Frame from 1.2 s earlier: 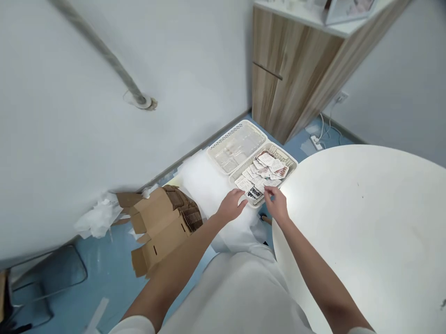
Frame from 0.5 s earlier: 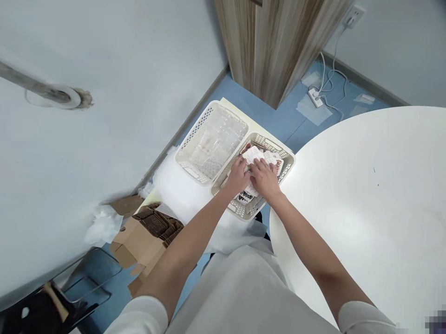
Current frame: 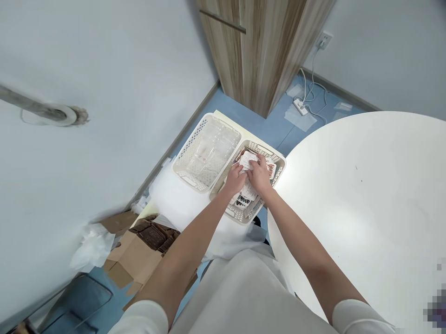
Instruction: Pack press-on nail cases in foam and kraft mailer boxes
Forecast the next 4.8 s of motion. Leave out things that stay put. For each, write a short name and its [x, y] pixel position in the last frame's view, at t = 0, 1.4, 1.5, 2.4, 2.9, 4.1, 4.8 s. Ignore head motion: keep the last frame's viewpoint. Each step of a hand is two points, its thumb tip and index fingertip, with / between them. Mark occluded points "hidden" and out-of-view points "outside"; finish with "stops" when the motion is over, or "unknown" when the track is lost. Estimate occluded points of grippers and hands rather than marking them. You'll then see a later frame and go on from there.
small press-on nail case: [247, 161] [282, 323] outside outside outside [385, 326] [295, 238]
left hand: [244, 173]/[245, 165] [271, 297]/[274, 286] [284, 311]/[288, 301] outside outside [355, 313]/[363, 283] [282, 238]/[285, 223]
right hand: [249, 169]/[249, 161] [293, 325]/[290, 313] outside/[309, 327] outside outside [392, 325]/[384, 304] [298, 244]/[303, 229]

